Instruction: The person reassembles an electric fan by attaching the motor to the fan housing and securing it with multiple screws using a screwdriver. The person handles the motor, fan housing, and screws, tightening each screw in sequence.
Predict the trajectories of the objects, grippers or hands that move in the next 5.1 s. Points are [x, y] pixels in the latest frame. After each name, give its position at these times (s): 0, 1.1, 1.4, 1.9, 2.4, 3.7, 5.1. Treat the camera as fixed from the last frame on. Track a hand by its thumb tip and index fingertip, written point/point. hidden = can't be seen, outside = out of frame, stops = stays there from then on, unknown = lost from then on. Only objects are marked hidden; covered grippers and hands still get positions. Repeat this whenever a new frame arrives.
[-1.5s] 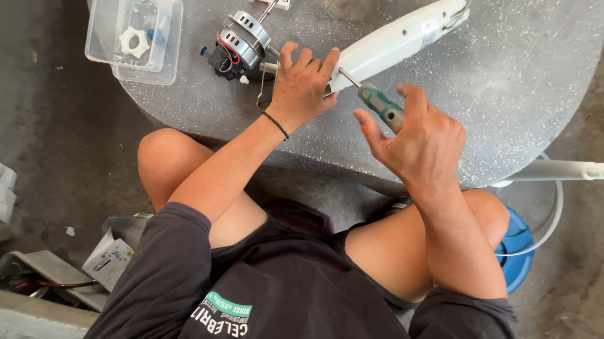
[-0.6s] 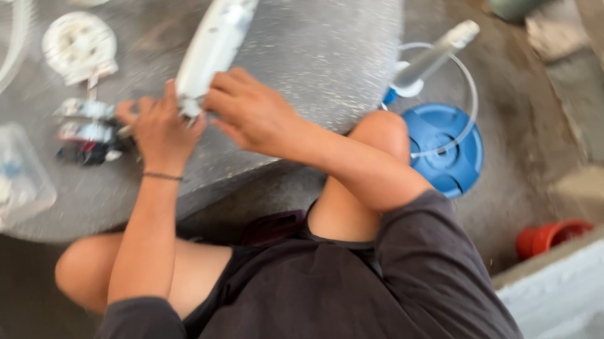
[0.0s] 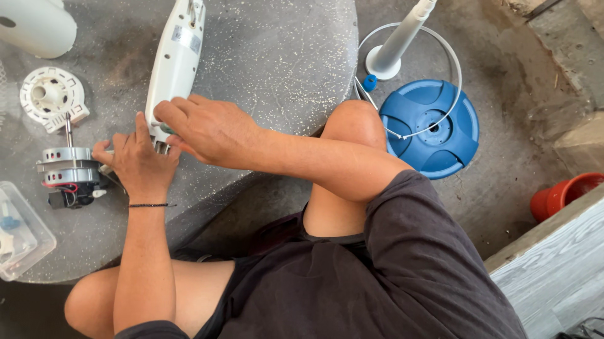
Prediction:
green and gray screwdriver: [166, 127] [159, 139] [161, 137] [152, 140] [158, 136] [167, 135] [166, 125]
right hand: [171, 145]/[166, 118] [176, 152]/[162, 136] [159, 155]/[170, 121] [180, 150]/[157, 138] [159, 147]/[162, 120] [168, 144]/[171, 107] [174, 134]/[174, 107]

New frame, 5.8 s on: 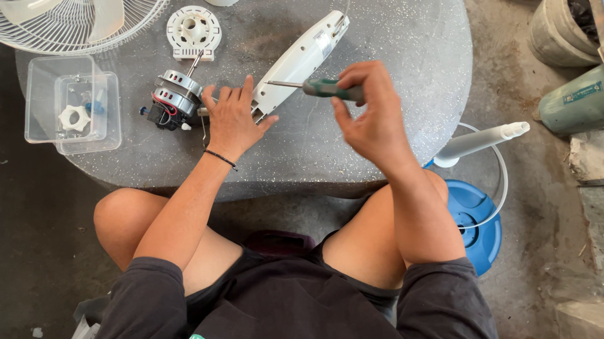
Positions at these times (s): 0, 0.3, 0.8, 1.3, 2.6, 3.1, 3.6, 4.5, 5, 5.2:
green and gray screwdriver: [321, 89] [326, 86] [327, 91] [337, 82] [341, 67] [342, 72] [340, 70] [324, 90] [312, 97] [308, 103]
small metal screw: [268, 82] [254, 87] [253, 97] hidden hidden hidden hidden hidden hidden hidden
left hand: [276, 118]/[248, 76] [263, 95]/[249, 77] [258, 99]/[255, 97] [217, 92]/[228, 91] [48, 105]/[43, 101] [55, 102]/[46, 100] [56, 119]/[53, 119] [278, 123]/[255, 66] [268, 111]/[257, 75] [271, 112]/[261, 75]
right hand: [333, 99]/[344, 84] [343, 93]/[359, 74] [345, 97]/[361, 77] [360, 87]/[374, 70] [356, 72]/[374, 57] [357, 74]/[375, 57] [355, 71]/[374, 56] [336, 92]/[345, 79] [316, 107]/[322, 93] [309, 111]/[314, 98]

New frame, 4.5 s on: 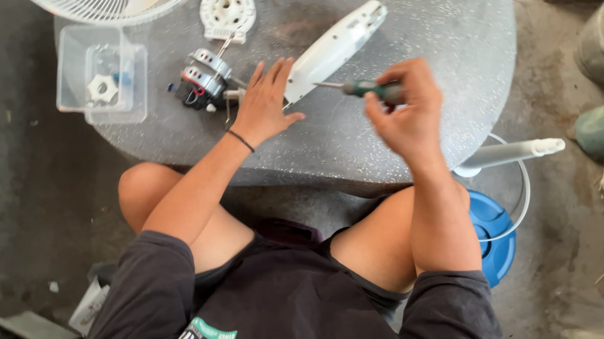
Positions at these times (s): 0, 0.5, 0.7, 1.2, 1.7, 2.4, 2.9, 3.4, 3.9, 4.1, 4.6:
green and gray screwdriver: [361, 89] [347, 96] [342, 102] [325, 110] [322, 106] [325, 108] [323, 112] [330, 113] [324, 108] stops
left hand: [305, 117]/[289, 57] [296, 104]/[289, 66] [299, 106]/[293, 66] [301, 107]/[293, 70] [300, 105]/[293, 69] [304, 108]/[293, 68] stops
right hand: [372, 93]/[385, 80] [349, 107]/[359, 94] [342, 110]/[349, 98] [309, 115]/[339, 113] [312, 116]/[333, 106] [310, 109]/[346, 129] [317, 124]/[340, 120] [309, 121]/[347, 118] [318, 120]/[331, 101] [323, 127]/[327, 107] [318, 114]/[337, 103]

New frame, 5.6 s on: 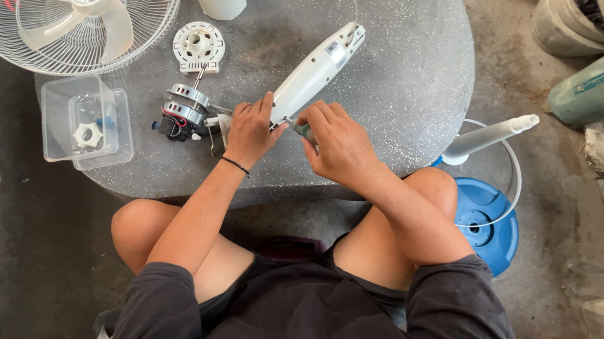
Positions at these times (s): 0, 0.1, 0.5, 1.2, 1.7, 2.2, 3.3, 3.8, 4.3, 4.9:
green and gray screwdriver: [303, 129] [303, 126] [305, 126] [307, 126] [308, 126] [307, 123] [309, 119] [307, 120] [324, 109] [309, 117]
right hand: [301, 141]/[306, 122] [292, 142]/[311, 113] [307, 138]/[311, 113] [301, 135]/[313, 107] [309, 132]/[314, 112] [310, 139]/[310, 116] [308, 128]/[319, 103] [313, 129]/[313, 113] [325, 115]/[341, 96] [309, 123]/[323, 105]

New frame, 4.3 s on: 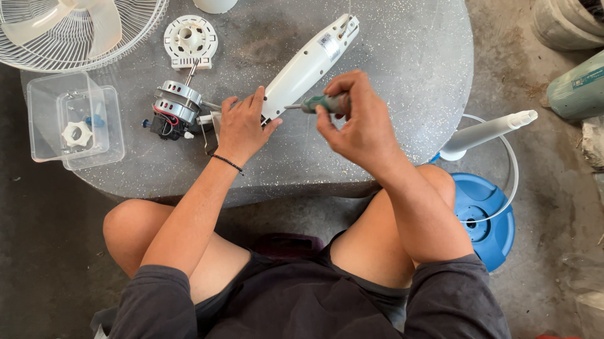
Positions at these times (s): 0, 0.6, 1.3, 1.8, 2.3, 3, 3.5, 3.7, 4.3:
green and gray screwdriver: [317, 105] [302, 112] [305, 114] [304, 111] [303, 116] [307, 111] [305, 111] [304, 110] [307, 115]
right hand: [319, 110]/[334, 90] [302, 118]/[316, 100] [299, 123]/[315, 97] [294, 120]/[311, 92] [307, 124]/[313, 92] [309, 117]/[323, 99] [295, 119]/[319, 104] [300, 119]/[315, 100] [299, 122]/[317, 98]

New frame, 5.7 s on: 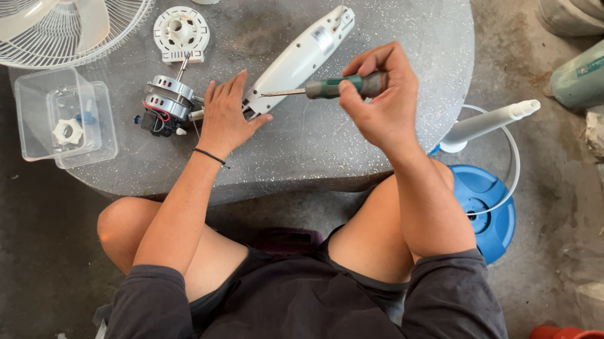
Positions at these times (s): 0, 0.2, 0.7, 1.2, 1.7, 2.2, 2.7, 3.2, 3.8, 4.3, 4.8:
green and gray screwdriver: [327, 89] [328, 86] [326, 88] [347, 64] [344, 69] [361, 57] [362, 55] [350, 68] [361, 99] [358, 102] [349, 103]
long white fan housing: [299, 60] [299, 60] [299, 60] [299, 60] [299, 60] [299, 60] [274, 63] [280, 79] [270, 69] [277, 73] [275, 78]
silver fan motor with bracket: [167, 105] [167, 105] [167, 105] [167, 105] [167, 105] [167, 105] [157, 101] [162, 99] [166, 99] [189, 96] [189, 96]
left hand: [271, 119]/[242, 71] [268, 111]/[252, 81] [252, 105]/[248, 98] [31, 118]/[21, 119] [40, 125]/[42, 122] [251, 109]/[231, 83] [252, 118]/[234, 94] [252, 132]/[234, 102] [295, 87]/[260, 52] [301, 94]/[287, 56] [302, 103]/[299, 57]
right hand: [343, 85]/[366, 70] [351, 79]/[372, 66] [350, 76]/[370, 66] [372, 63]/[387, 51] [369, 63]/[387, 53] [363, 59]/[360, 49] [362, 57]/[370, 51] [360, 72]/[366, 66] [357, 113]/[370, 97] [354, 114]/[366, 96] [341, 115]/[355, 94]

